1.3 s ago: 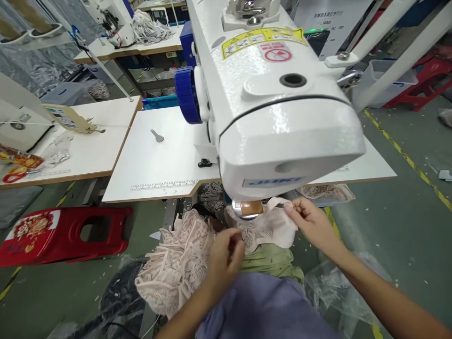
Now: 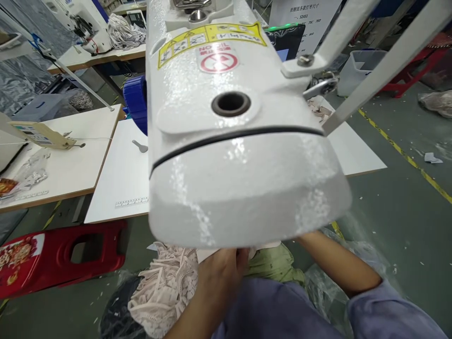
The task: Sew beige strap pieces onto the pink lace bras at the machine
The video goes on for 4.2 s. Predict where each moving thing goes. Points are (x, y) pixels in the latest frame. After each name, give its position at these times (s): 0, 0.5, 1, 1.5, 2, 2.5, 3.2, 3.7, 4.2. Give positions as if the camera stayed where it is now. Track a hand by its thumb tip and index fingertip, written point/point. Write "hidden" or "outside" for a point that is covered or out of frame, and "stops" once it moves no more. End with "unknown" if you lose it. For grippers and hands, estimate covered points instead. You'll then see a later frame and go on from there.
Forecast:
pink lace bra: (244, 249) (262, 244) (252, 238) (257, 238) (261, 246) (267, 235) (237, 223) (268, 218) (268, 218)
left hand: (244, 244)/(236, 217) (239, 247)/(234, 219) (235, 244)/(232, 214) (241, 241)/(239, 215) (249, 243)/(228, 217) (251, 256)/(245, 234) (216, 257)/(216, 254) unknown

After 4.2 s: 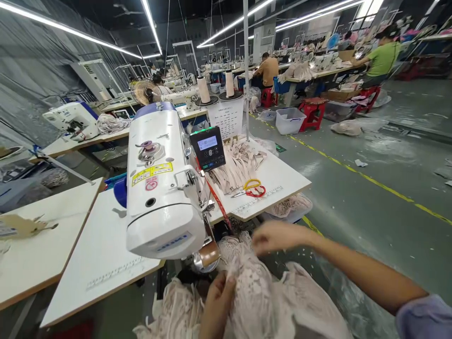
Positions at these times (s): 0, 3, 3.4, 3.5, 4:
pink lace bra: (258, 292) (209, 334) (224, 285) (222, 279) (221, 275)
left hand: (234, 272)/(240, 279) (209, 265)/(215, 254) (206, 270)/(213, 259) (203, 271)/(211, 265) (200, 271)/(209, 264)

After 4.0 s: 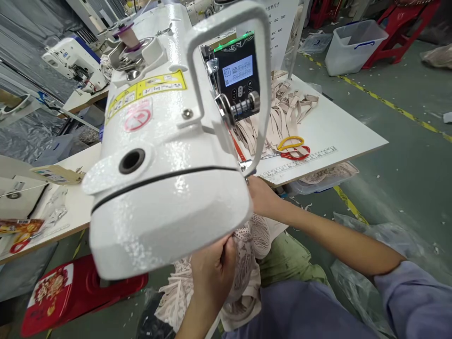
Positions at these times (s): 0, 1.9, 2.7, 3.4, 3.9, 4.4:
pink lace bra: (251, 245) (260, 244) (246, 243) (248, 246) (259, 247) (267, 248)
left hand: (228, 239)/(236, 231) (241, 246)/(235, 226) (221, 228)/(219, 232) (222, 235)/(221, 249) unknown

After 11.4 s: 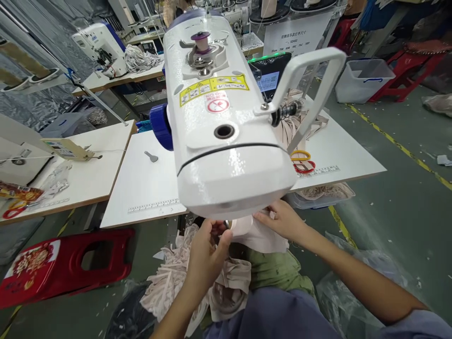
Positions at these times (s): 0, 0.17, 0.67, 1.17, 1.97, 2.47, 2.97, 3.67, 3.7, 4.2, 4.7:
red and yellow scissors: (302, 163) (302, 163) (302, 163) (302, 163) (302, 163) (306, 166) (299, 198) (282, 270) (283, 271) (284, 271) (289, 278)
pink lace bra: (256, 235) (254, 244) (229, 267) (242, 261) (269, 246) (270, 248) (258, 257) (255, 261) (256, 261) (256, 260) (254, 264)
left hand: (227, 230)/(225, 226) (238, 239)/(237, 237) (204, 245)/(202, 260) (224, 238)/(230, 240) (237, 238)/(236, 249) (242, 239)/(241, 250) (236, 238)/(239, 241) (246, 243)/(251, 251) (247, 244)/(252, 251) (252, 246)/(256, 251) (243, 241)/(243, 256)
right hand: (253, 213)/(250, 206) (257, 234)/(266, 242) (215, 232)/(213, 237) (237, 247)/(234, 244) (274, 188)/(271, 183) (304, 171)/(292, 162) unknown

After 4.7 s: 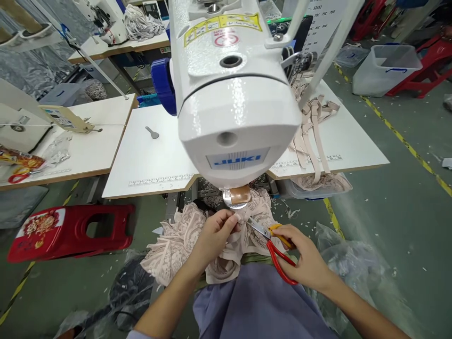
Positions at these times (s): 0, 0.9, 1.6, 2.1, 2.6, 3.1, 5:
red and yellow scissors: (277, 247) (289, 223) (291, 146) stops
pink lace bra: (246, 235) (250, 232) (257, 220) (258, 214) (252, 211) stops
left hand: (237, 215)/(236, 229) (227, 216)/(231, 219) (243, 231)/(242, 237) (239, 210)/(242, 203) (234, 201)/(236, 198) (232, 205)/(234, 196) (206, 215)/(209, 213)
right hand: (279, 250)/(270, 234) (287, 224)/(279, 215) unknown

